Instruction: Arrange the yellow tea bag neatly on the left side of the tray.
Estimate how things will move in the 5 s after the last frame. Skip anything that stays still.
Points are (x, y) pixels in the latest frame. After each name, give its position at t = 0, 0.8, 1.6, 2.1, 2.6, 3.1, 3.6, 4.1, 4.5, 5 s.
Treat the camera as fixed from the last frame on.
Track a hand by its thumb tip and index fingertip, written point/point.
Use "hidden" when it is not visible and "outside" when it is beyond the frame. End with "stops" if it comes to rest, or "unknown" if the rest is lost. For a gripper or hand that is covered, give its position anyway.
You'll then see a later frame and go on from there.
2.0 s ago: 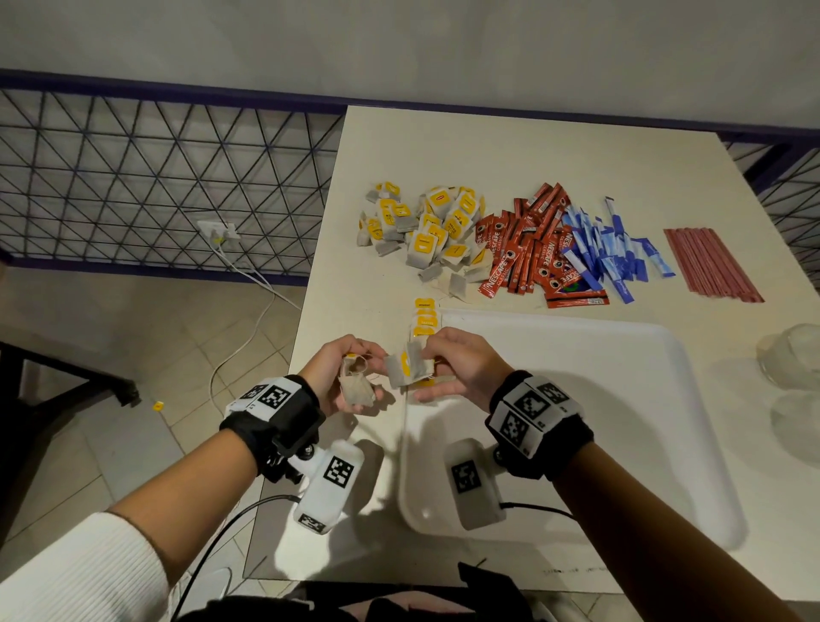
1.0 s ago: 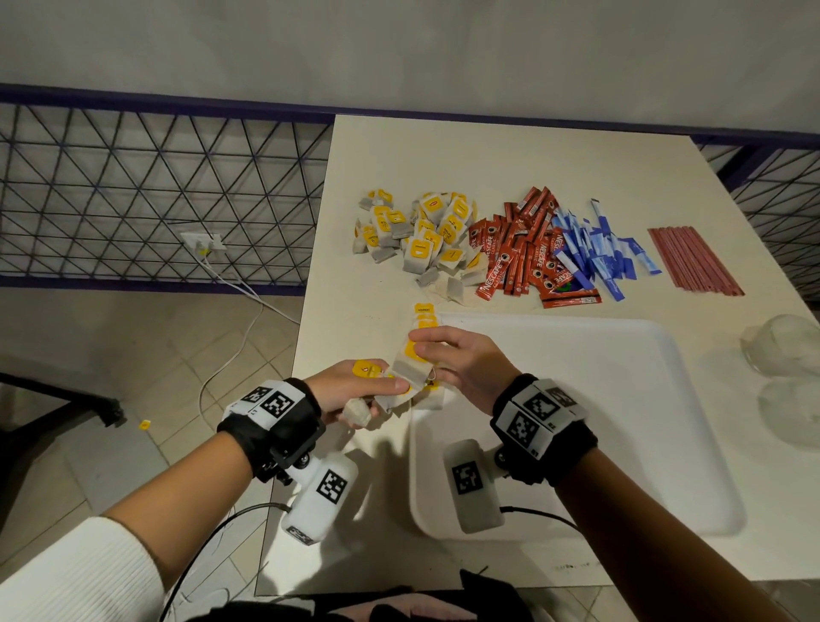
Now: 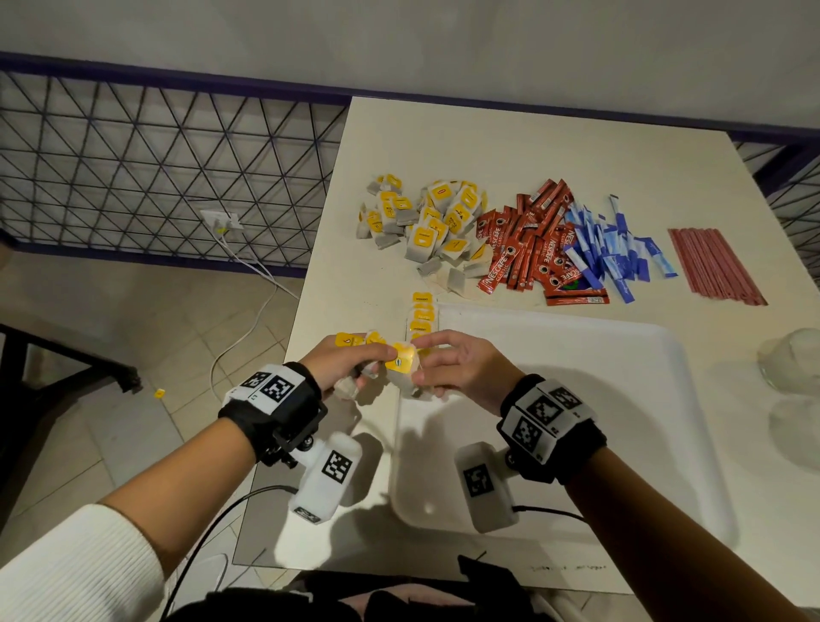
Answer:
yellow-tagged tea bag: (402, 364) (407, 378) (417, 396) (417, 390) (418, 390) (415, 396) hidden hidden hidden hidden
yellow-tagged tea bag: (374, 344) (384, 351) (390, 372) (370, 371) (377, 369) (402, 363) (420, 405) (416, 407) (417, 403) (416, 399)
yellow-tagged tea bag: (348, 341) (358, 344) (369, 368) (350, 368) (358, 364) (369, 351) (380, 395) (370, 391) (386, 391) (382, 386)
yellow-tagged tea bag: (345, 386) (345, 388) (359, 414) (346, 412) (348, 409) (355, 394) (356, 434) hidden hidden hidden
left hand: (399, 354)/(383, 362) (407, 375)/(387, 370) (417, 377)/(406, 383) (393, 375)/(395, 380) (403, 372)/(393, 391) (401, 356)/(398, 367) (410, 405)/(411, 411) (408, 405)/(391, 414) (422, 418)/(395, 409) (426, 404)/(397, 402)
right hand: (412, 376)/(410, 350) (412, 375)/(407, 368) (418, 390)/(424, 385) (419, 381)/(424, 375) (420, 377)/(431, 367) (408, 357)/(417, 359) (428, 391)/(435, 394) (426, 389)/(431, 393) (426, 384)/(432, 388) (427, 367)/(442, 374)

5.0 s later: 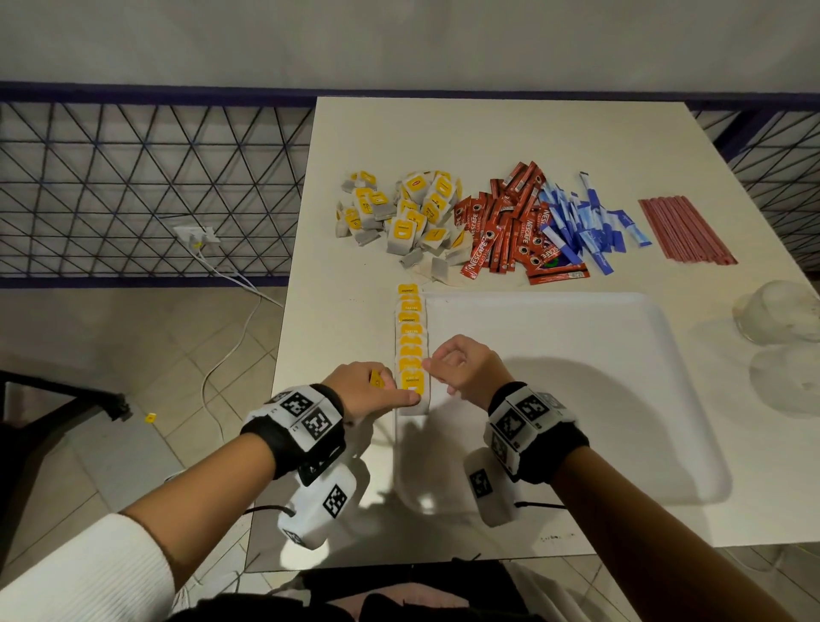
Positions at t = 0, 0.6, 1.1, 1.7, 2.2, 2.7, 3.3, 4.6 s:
yellow-tagged tea bag: (377, 380) (369, 348) (376, 347) (382, 375) (412, 424) (416, 411) (416, 409) (424, 419)
yellow-tagged tea bag: hidden hidden (305, 392) hidden hidden hidden hidden (411, 363)
left hand: (422, 393)/(393, 394) (415, 375)/(403, 333) (362, 355)/(358, 343) (387, 369)/(379, 366) (413, 411)/(400, 435) (408, 415)/(394, 407) (408, 388)/(392, 374) (404, 362)/(406, 339)
right hand: (420, 356)/(434, 361) (369, 347)/(378, 356) (390, 335)/(397, 332) (394, 366)/(402, 350) (421, 417)/(431, 413) (413, 397)/(429, 398) (413, 392)/(428, 386) (409, 376)/(415, 368)

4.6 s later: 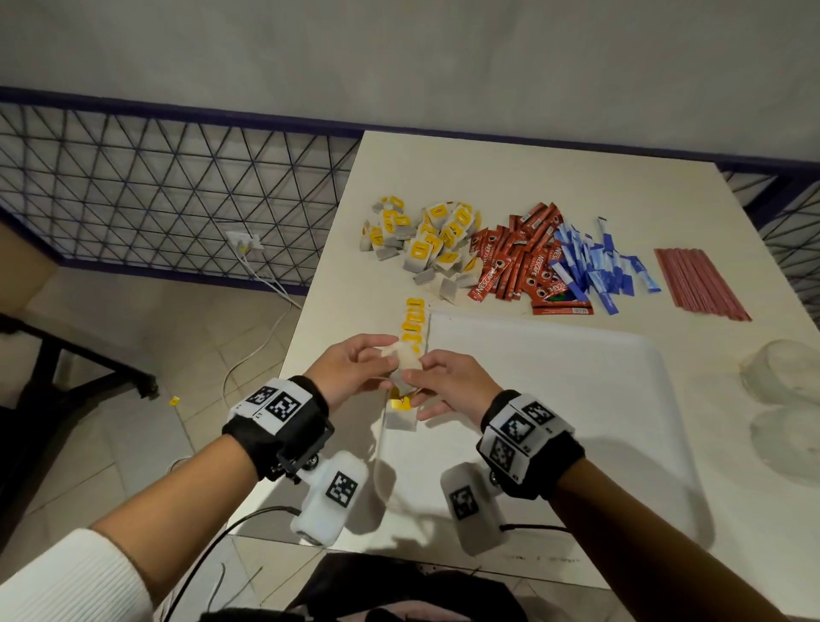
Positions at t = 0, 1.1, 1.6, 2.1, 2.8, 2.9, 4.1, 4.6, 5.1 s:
yellow-tagged tea bag: (402, 363) (409, 374) (410, 400) (407, 426) (399, 427) (400, 426) (399, 417) stops
left hand: (396, 362)/(401, 341) (404, 374)/(398, 375) (403, 390)/(408, 388) (400, 411)/(387, 420) (389, 414)/(384, 415) (393, 415)/(380, 404) (390, 306)/(375, 302) (405, 266)/(405, 267) (449, 295)/(430, 276)
right hand: (398, 374)/(406, 369) (408, 372)/(413, 361) (418, 388)/(424, 390) (408, 403)/(416, 405) (402, 411)/(410, 411) (403, 409)/(411, 410) (452, 298)/(451, 293) (463, 269)/(468, 271) (453, 279)/(457, 274)

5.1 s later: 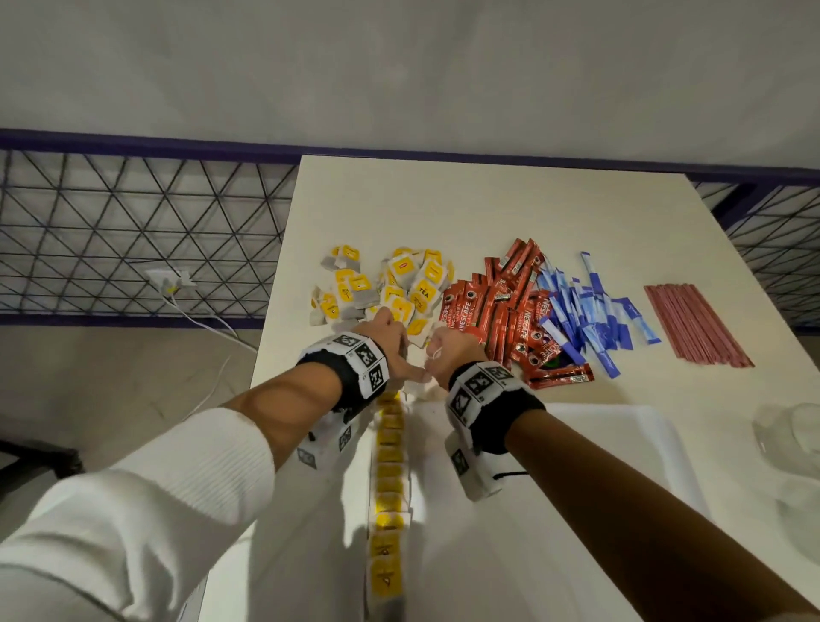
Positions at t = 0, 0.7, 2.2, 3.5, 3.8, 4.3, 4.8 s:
yellow-tagged tea bag: (453, 328) (459, 319) (397, 585) outside outside outside outside
yellow-tagged tea bag: hidden (394, 344) (320, 534) (314, 617) outside outside (362, 613)
yellow-tagged tea bag: hidden hidden (343, 585) outside outside outside hidden
left hand: (428, 379)/(401, 349) (393, 340)/(390, 335) (388, 545)/(394, 529) outside outside outside outside
right hand: (430, 358)/(434, 347) (468, 319)/(464, 304) (397, 555)/(404, 550) (381, 614)/(385, 612) (400, 620)/(406, 616) (393, 611)/(402, 615) (407, 597)/(412, 602)

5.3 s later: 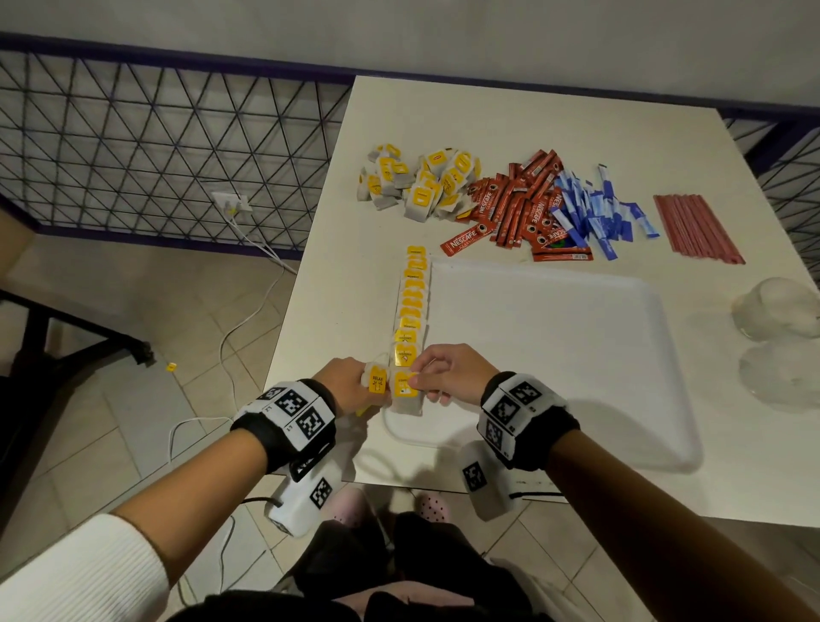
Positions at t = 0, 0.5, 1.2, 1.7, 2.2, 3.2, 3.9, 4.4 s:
yellow-tagged tea bag: (406, 391) (400, 376) (398, 381) (399, 374) (401, 372) (385, 366) stops
yellow-tagged tea bag: (375, 378) (391, 375) (385, 381) (385, 377) (385, 373) (400, 323) (406, 361) (403, 373)
left hand: (392, 394)/(378, 389) (412, 396)/(384, 385) (408, 404)/(390, 380) (409, 398)/(384, 377) (410, 396)/(387, 380) (386, 386)/(398, 363) (405, 365)/(392, 368) (398, 373)/(395, 364)
right hand: (407, 382)/(413, 377) (399, 374)/(405, 369) (408, 375)/(413, 373) (407, 362)/(410, 364) (405, 356)/(417, 356) (402, 321)/(408, 314) (406, 347)/(409, 346) (413, 360)/(407, 365)

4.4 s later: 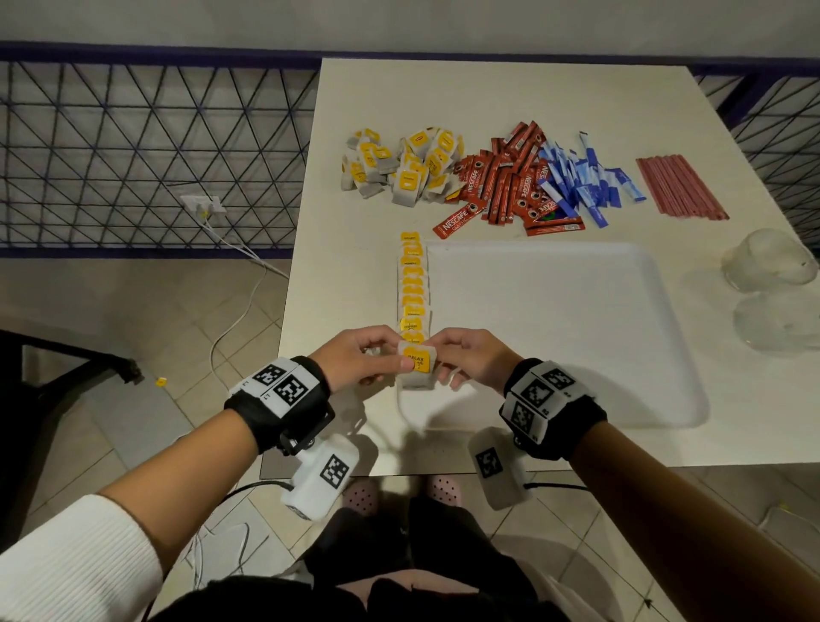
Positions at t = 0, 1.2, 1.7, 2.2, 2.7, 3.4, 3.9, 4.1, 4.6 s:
yellow-tagged tea bag: (416, 363) (417, 381) (417, 377) stops
yellow-tagged tea bag: hidden hidden hidden hidden hidden (388, 333) (409, 329) (417, 340) (425, 385)
left hand: (410, 362)/(407, 354) (414, 384)/(391, 376) (421, 394)/(393, 376) (419, 385)/(391, 337) (416, 377)/(391, 313) (390, 309)/(413, 303) (406, 334)/(416, 329) (400, 335)/(413, 345) (418, 374)/(412, 393)
right hand: (423, 348)/(418, 354) (413, 367)/(425, 366) (415, 369)/(429, 357) (423, 329)/(430, 311) (422, 326)/(435, 304) (395, 319)/(396, 313) (412, 321)/(421, 316) (421, 331)/(430, 326) (422, 377)/(434, 369)

